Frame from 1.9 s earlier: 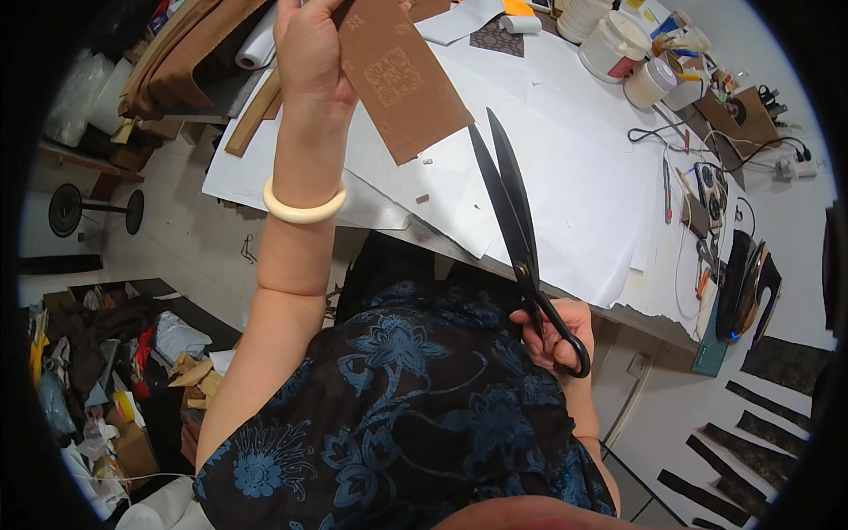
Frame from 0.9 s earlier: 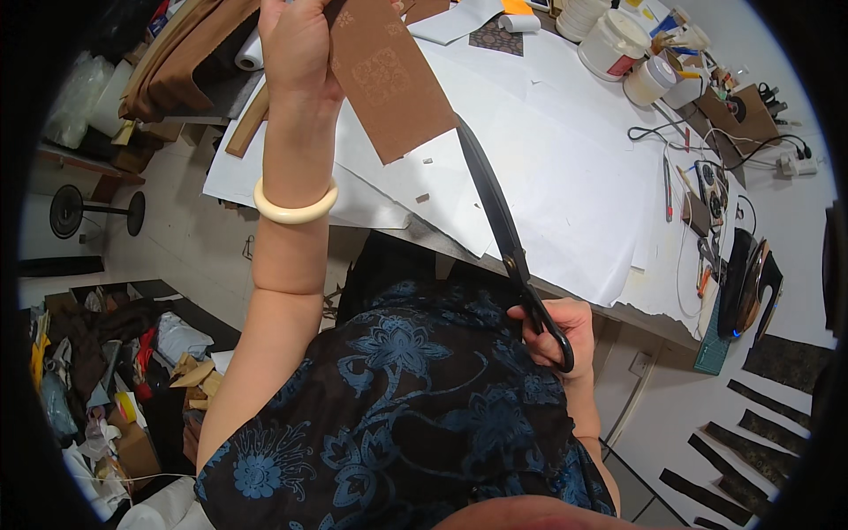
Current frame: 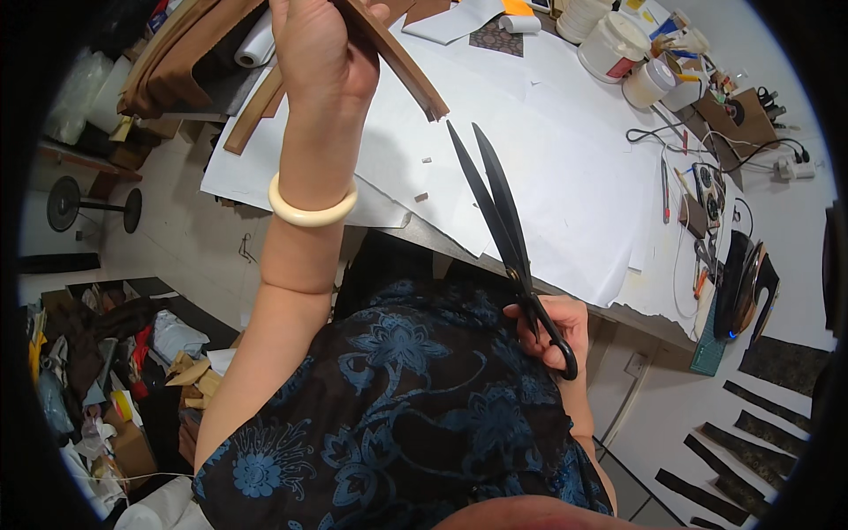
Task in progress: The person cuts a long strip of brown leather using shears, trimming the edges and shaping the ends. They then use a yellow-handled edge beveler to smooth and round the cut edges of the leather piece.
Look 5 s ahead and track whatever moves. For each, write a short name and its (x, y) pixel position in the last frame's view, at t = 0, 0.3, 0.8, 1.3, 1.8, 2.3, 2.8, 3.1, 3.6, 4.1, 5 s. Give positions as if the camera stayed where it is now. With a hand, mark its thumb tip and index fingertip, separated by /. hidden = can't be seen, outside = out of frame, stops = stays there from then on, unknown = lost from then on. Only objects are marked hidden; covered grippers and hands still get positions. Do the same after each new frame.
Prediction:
long brown leather strip: (378, 40) (389, 44) (391, 44) (390, 44) (388, 45) (395, 56) (383, 55) (385, 59) (387, 63) (381, 64) (363, 56)

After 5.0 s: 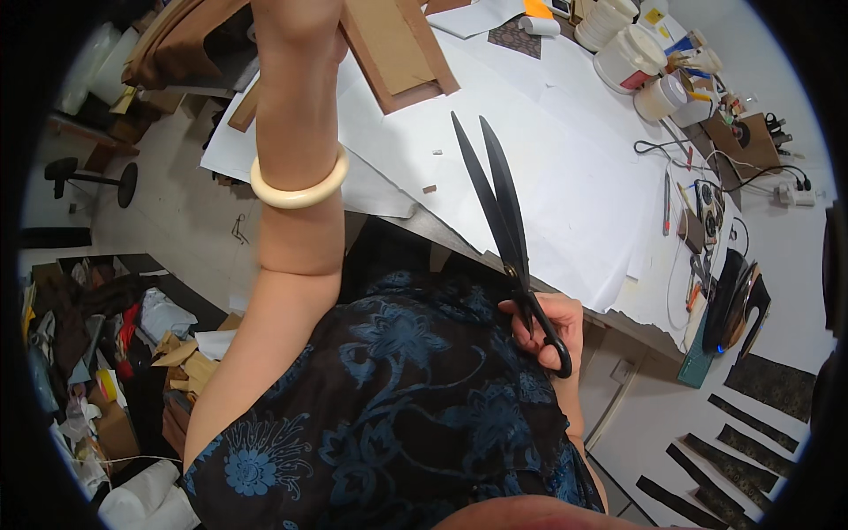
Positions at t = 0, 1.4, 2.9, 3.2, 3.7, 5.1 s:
long brown leather strip: (390, 40) (413, 45) (410, 44) (409, 44) (404, 45) (402, 45)
large black shears: (515, 269) (507, 259) (500, 258) stops
right hand: (541, 358)/(509, 296) (530, 349)/(502, 286) (524, 350)/(498, 295) (525, 351)/(500, 296) (515, 348)/(500, 292) (514, 350)/(499, 294)

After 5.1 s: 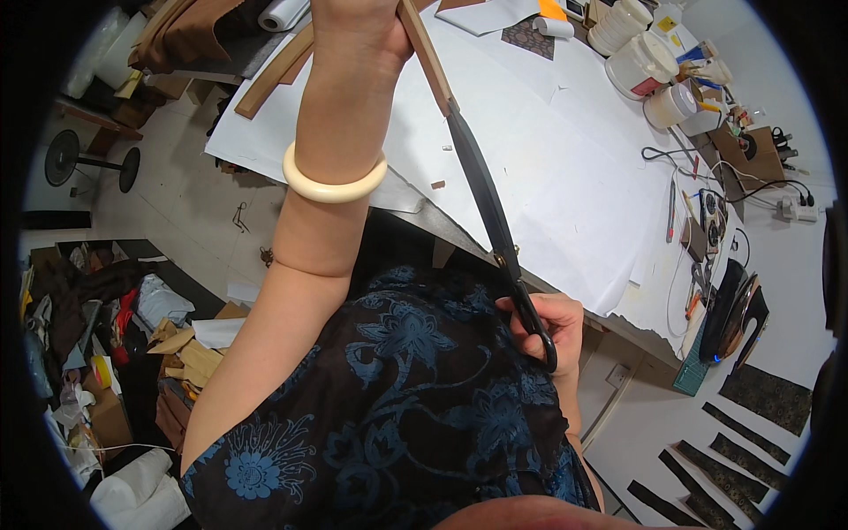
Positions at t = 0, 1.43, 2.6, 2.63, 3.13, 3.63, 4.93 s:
long brown leather strip: (421, 37) outside (527, 136) (521, 136) (384, 162) (213, 137) (362, 199)
large black shears: (506, 256) (551, 251) (685, 147) (681, 142) (616, 183) (580, 176) (562, 199)
left hand: outside outside (406, 195)/(415, 161) (406, 196)/(415, 163) (260, 172)/(292, 110) (203, 80)/(257, 74) (366, 144)/(390, 194)
right hand: (519, 351)/(506, 293) (544, 341)/(538, 287) (586, 160)/(614, 165) (578, 151)/(610, 159) (555, 162)/(569, 175) (564, 252)/(595, 218) (571, 264)/(597, 221)

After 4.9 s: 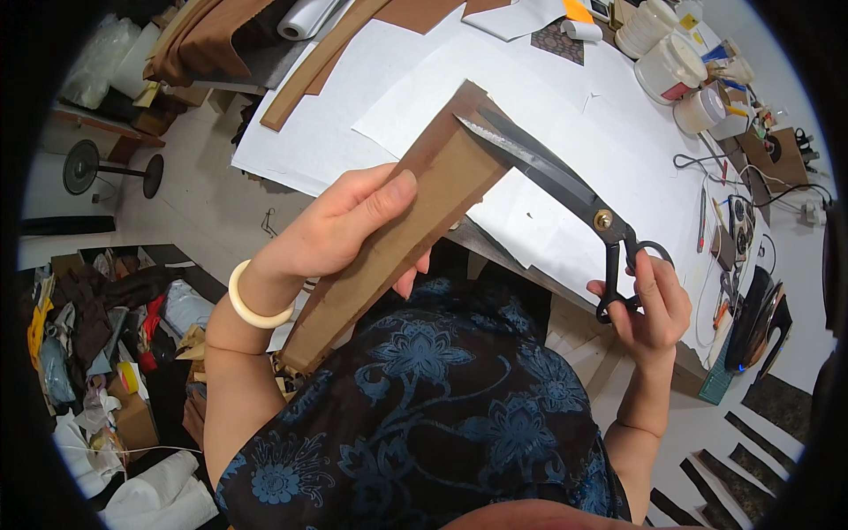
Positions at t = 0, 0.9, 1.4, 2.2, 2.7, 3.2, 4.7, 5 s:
long brown leather strip: (404, 228) (406, 232) (391, 197) (464, 214) (437, 187) (434, 187) (334, 142) hidden
large black shears: (602, 220) (603, 218) (619, 210) (680, 154) (586, 258) (577, 252) (613, 214) (620, 205)
left hand: (408, 172)/(432, 221) (411, 178)/(433, 224) (381, 156)/(421, 176) (464, 213)/(471, 210) (434, 186)/(439, 184) (432, 187)/(438, 183) (292, 210)/(379, 103) unknown
right hand: (608, 285)/(636, 245) (608, 285)/(632, 246) (594, 300)/(630, 247) (604, 176)/(642, 171) (599, 345)/(596, 292) (592, 336)/(589, 286) (574, 286)/(610, 255) (570, 296)/(628, 247)

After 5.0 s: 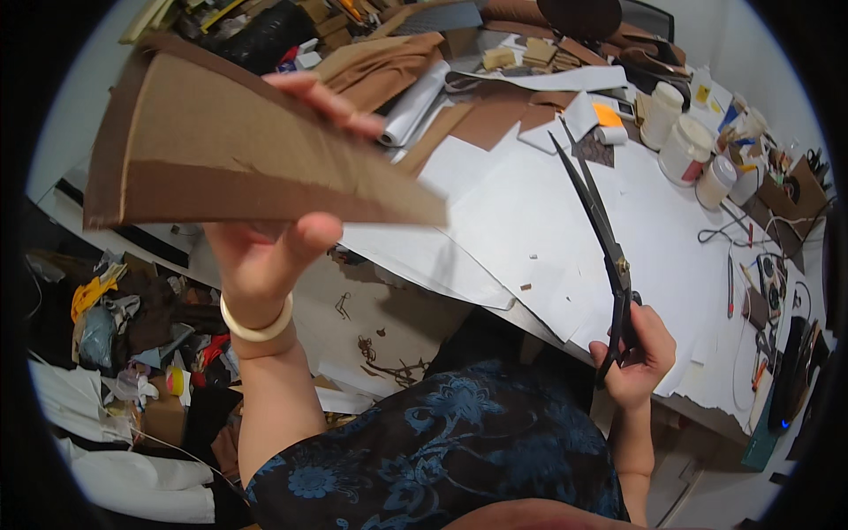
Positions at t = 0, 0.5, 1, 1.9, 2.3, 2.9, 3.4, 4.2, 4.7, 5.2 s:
long brown leather strip: (252, 166) (467, 188) (477, 195) (485, 198) (484, 200) (484, 203) (484, 204) (506, 220) (395, 196) (317, 282)
large black shears: (617, 266) (581, 307) (570, 310) (573, 311) (576, 312) (578, 314) (580, 313) (588, 158) (644, 195) (652, 258)
left hand: (337, 239)/(302, 77) (508, 213)/(447, 162) (518, 221)/(465, 169) (526, 222)/(475, 174) (524, 223)/(472, 176) (525, 229)/(475, 180) (524, 232)/(477, 183) (531, 236)/(511, 191) (445, 213)/(397, 158) (197, 240)/(223, 214)
right hand: (587, 345)/(626, 297) (576, 362)/(606, 326) (575, 353)/(598, 314) (589, 350)/(601, 314) (581, 347)/(604, 314) (588, 350)/(604, 317) (587, 349)/(603, 317) (508, 267)/(551, 215) (640, 253)/(655, 245) (640, 289)/(647, 276)

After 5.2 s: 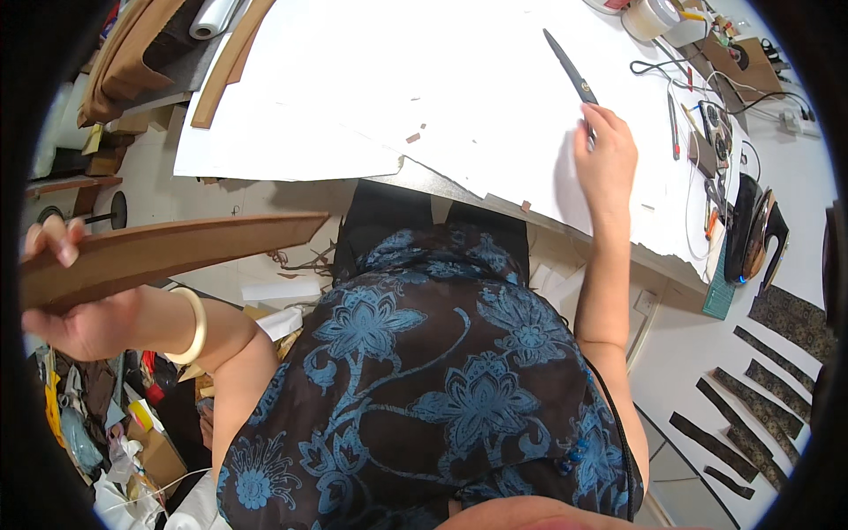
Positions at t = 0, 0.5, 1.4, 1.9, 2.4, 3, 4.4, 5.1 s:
long brown leather strip: (152, 252) (160, 248) (156, 305) (208, 207) outside hidden (721, 28) outside
white paper sheet: (411, 77) (360, 132) (378, 70) (467, 8) stops
yellow-handled metal edge tool: hidden hidden hidden hidden hidden hidden (685, 83) (709, 94)
left hand: (35, 316)/(31, 270) (70, 289)/(79, 185) (96, 336)/(96, 256) (139, 197)/(189, 137) unknown
right hand: (574, 125)/(580, 109) (419, 118)/(438, 65) (483, 21)/(480, 9) (549, 240)/(514, 243) (674, 3)/outside unknown

